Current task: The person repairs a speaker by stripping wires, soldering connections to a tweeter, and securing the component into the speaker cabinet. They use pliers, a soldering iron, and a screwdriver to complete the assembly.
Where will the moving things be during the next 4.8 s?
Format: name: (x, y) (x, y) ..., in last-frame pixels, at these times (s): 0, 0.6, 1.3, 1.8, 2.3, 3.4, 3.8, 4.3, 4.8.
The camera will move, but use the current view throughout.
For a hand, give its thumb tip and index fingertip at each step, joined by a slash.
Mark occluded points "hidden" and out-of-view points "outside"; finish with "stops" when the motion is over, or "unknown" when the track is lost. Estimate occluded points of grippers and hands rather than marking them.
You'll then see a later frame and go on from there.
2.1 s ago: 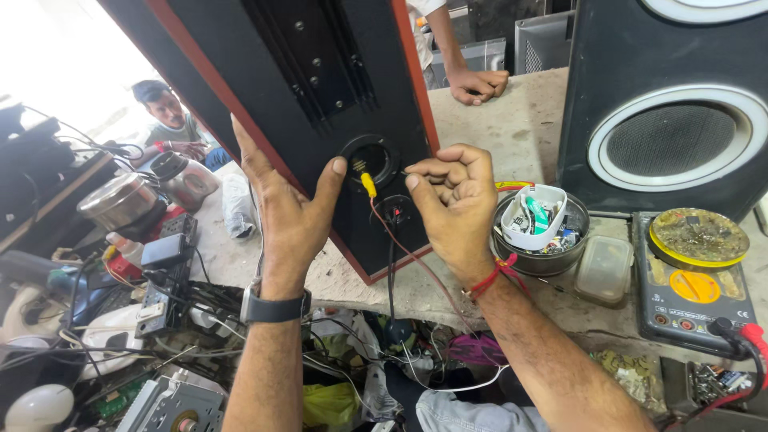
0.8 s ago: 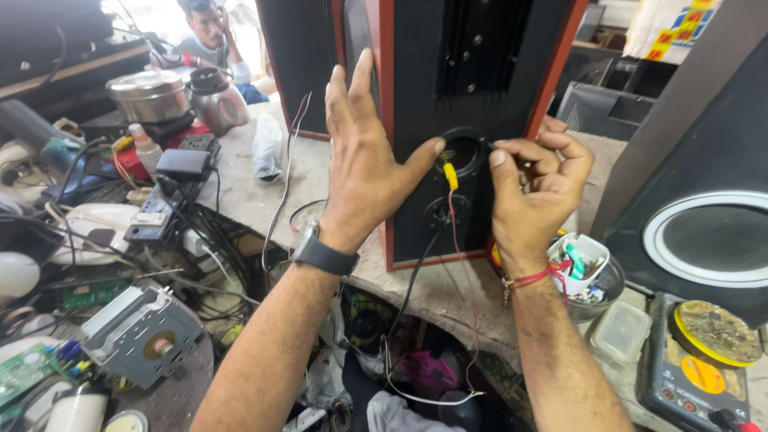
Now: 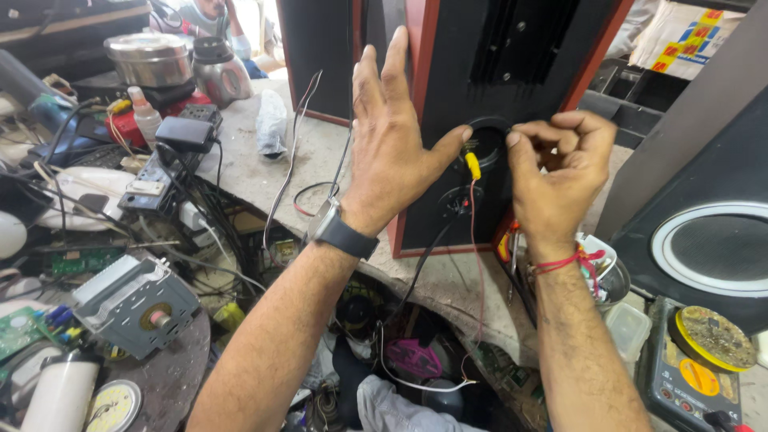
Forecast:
red-handled screwdriver: (515, 233) (515, 233) (515, 233) (515, 233) (526, 222) (639, 260) (605, 259) (589, 257) (614, 248)
left hand: (466, 133)/(394, 32) (462, 131)/(398, 59) (469, 136)/(436, 101) (462, 136)/(412, 78) (470, 140)/(420, 48) (473, 143)/(493, 138) (477, 144)/(493, 139) (548, 226)/(557, 202) (571, 192)/(579, 196)
right hand: (519, 130)/(558, 121) (522, 148)/(517, 146) (523, 136)/(528, 130) (574, 135)/(589, 162) (516, 192)/(519, 198) (666, 295)/(732, 313) (600, 295)/(682, 327) (579, 300)/(679, 313) (626, 307)/(666, 305)

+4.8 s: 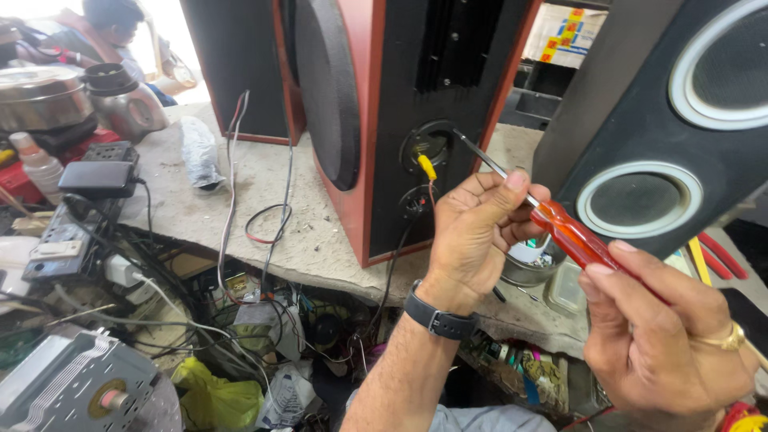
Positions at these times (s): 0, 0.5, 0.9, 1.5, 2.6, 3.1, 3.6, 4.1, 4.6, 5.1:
red-handled screwdriver: (557, 222) (487, 216) (475, 246) (461, 282) (554, 231) (549, 218) (548, 207) (544, 211) (599, 241) (552, 227)
small dark screw: (457, 132) (457, 132) (457, 132) (457, 132) (457, 132) (457, 132) (457, 132) (457, 132) (481, 132) (454, 132)
left hand: (513, 178)/(520, 180) (457, 164)/(467, 164) unknown
right hand: (583, 272)/(615, 264) (555, 310)/(583, 276) unknown

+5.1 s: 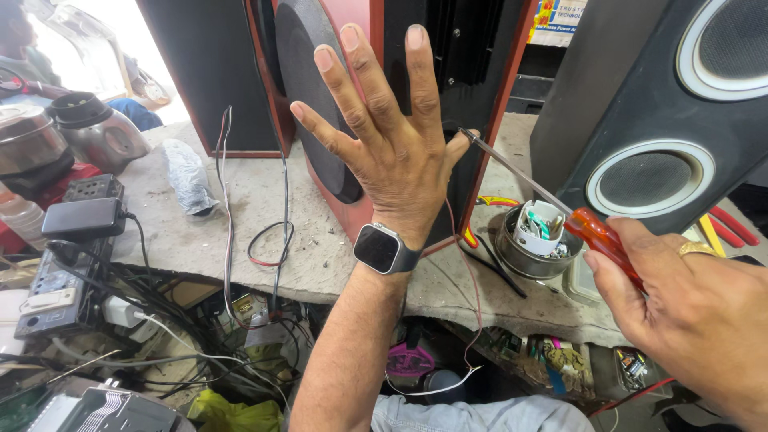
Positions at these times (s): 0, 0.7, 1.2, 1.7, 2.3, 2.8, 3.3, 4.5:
red-handled screwdriver: (584, 224) (579, 212) (608, 198) (604, 195) (603, 208) (599, 205) (589, 189) (590, 220)
left hand: (486, 127)/(413, 56) (447, 142)/(347, 69) (446, 137)/(361, 82) (442, 138)/(360, 84) (435, 141)/(360, 87) (430, 140)/(361, 88) (415, 147)/(355, 97) (411, 156)/(352, 103)
right hand: (592, 257)/(619, 220) (613, 240)/(589, 197) (621, 228)/(631, 184) (617, 222)/(629, 173) (598, 235)/(601, 199) (602, 246)/(590, 205) (612, 234)/(602, 187) (462, 209)/(459, 174)

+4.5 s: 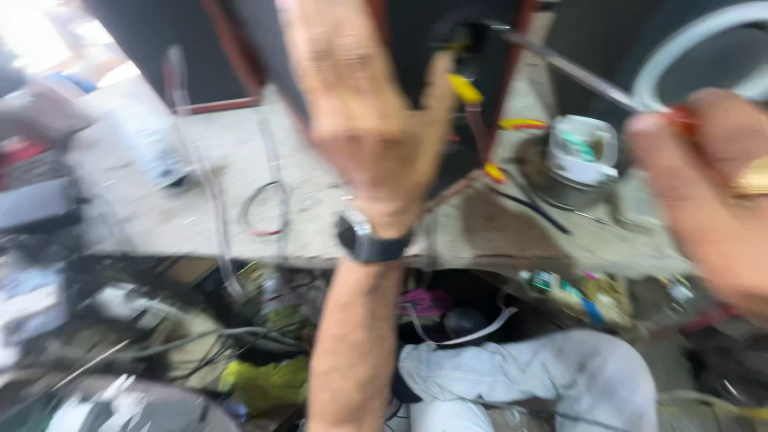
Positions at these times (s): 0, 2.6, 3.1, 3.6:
red-handled screwdriver: (674, 120) (496, 202) stops
left hand: (434, 64)/outside (541, 170)/(533, 151) (638, 310)/(649, 313) (564, 389)/(574, 367)
right hand: (504, 127)/(498, 80) outside outside (531, 288)/(566, 217)

